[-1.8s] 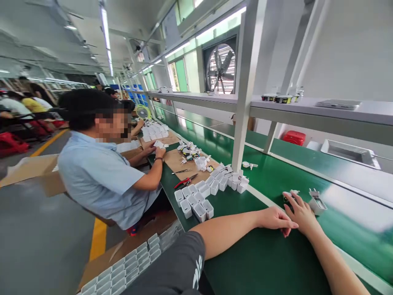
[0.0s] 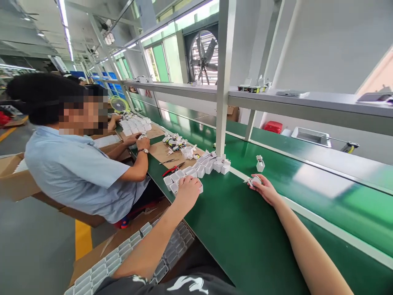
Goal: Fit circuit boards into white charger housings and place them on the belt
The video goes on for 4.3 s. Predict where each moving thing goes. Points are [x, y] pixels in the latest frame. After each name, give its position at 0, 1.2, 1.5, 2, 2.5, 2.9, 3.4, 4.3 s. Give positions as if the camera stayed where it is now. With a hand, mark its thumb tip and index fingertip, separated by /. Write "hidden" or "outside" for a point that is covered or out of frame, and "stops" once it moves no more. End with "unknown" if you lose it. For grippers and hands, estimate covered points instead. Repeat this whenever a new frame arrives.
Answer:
circuit board with white plug cap: [252, 182] [253, 180] [252, 179] [253, 176] [253, 178] [256, 178] [256, 175] [257, 172]
left hand: [199, 189]/[201, 190] [247, 191]/[248, 188] [244, 189]/[246, 181] [243, 187]/[243, 175] [243, 187]/[244, 176] [245, 189]/[245, 177] stops
right hand: [253, 182]/[252, 177] [254, 181]/[253, 177] [253, 181]/[253, 177] [252, 180]/[254, 177] [252, 181]/[252, 178] [254, 180]/[256, 179] [259, 177]/[262, 177] [260, 175]/[263, 174]

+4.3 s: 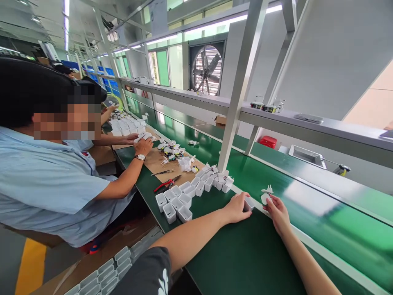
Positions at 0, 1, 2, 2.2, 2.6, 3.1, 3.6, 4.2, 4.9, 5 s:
circuit board with white plug cap: [266, 197] [260, 195] [255, 198] [254, 198] stops
left hand: [252, 215]/[249, 198] [251, 210]/[251, 195] [249, 209]/[252, 196] stops
right hand: [267, 199]/[268, 196] [263, 200]/[264, 194] [255, 207]/[257, 199] [254, 208]/[256, 201] [254, 210]/[256, 202] stops

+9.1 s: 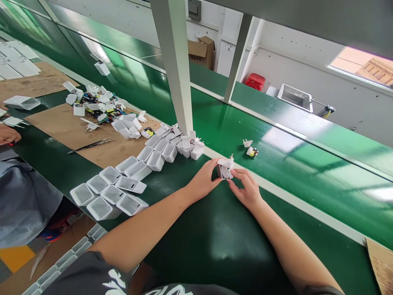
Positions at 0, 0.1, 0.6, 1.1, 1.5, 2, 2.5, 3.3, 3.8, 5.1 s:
left hand: [222, 178]/[226, 162] [222, 178]/[227, 161] [221, 178]/[226, 164] [222, 178]/[226, 164] [223, 178]/[226, 164] [223, 178]/[225, 164] [226, 180]/[223, 159] [225, 179]/[220, 157] stops
right hand: [231, 182]/[231, 172] [231, 182]/[231, 172] [230, 182]/[231, 173] [231, 181]/[232, 173] [230, 181]/[232, 173] [230, 181]/[231, 173] [230, 180]/[229, 170] [230, 181]/[228, 169] [227, 181]/[221, 172] [234, 178]/[228, 168]

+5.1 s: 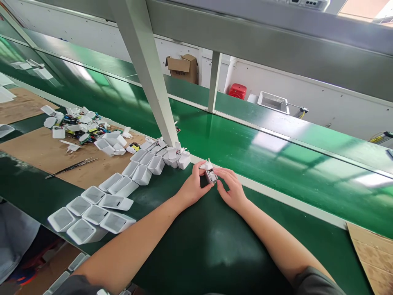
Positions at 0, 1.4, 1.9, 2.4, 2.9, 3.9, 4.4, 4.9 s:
circuit board with white plug cap: [208, 167] [217, 164] [218, 161] [217, 162] [212, 171] [214, 176] stops
white charger housing: [211, 175] [217, 176] [217, 175] [216, 175] [210, 183] [212, 183] stops
left hand: [213, 184]/[206, 163] [216, 183]/[216, 170] [215, 184]/[215, 171] [216, 185]/[215, 172] [207, 175]/[205, 165] [209, 179]/[208, 166] [211, 182]/[213, 170] [209, 182]/[214, 176]
right hand: [220, 182]/[213, 173] [225, 171]/[224, 174] [225, 173]/[222, 171] [222, 175]/[220, 172] [214, 186]/[209, 183] [218, 184]/[215, 181] [219, 183]/[215, 180] [219, 186]/[213, 184]

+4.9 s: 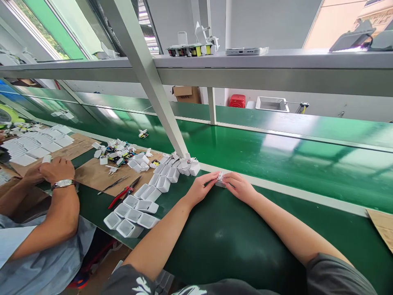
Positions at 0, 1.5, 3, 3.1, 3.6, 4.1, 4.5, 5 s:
circuit board with white plug cap: [220, 175] [222, 178] [221, 173] [221, 177] [227, 170] [224, 173] [222, 170] [227, 165]
white charger housing: [220, 181] [220, 182] [220, 178] [220, 180] [225, 178] [225, 182] [223, 179] [230, 172]
left hand: [216, 182]/[221, 177] [208, 171]/[212, 169] [208, 171]/[211, 168] [207, 170]/[210, 168] [216, 176]/[219, 171] [223, 185]/[220, 172] [220, 182]/[217, 171] [217, 176]/[219, 174]
right hand: [225, 185]/[220, 183] [225, 184]/[221, 185] [227, 181]/[224, 180] [224, 185]/[220, 185] [229, 174]/[232, 174] [230, 174]/[237, 176] [226, 180]/[224, 175] [235, 167]/[233, 167]

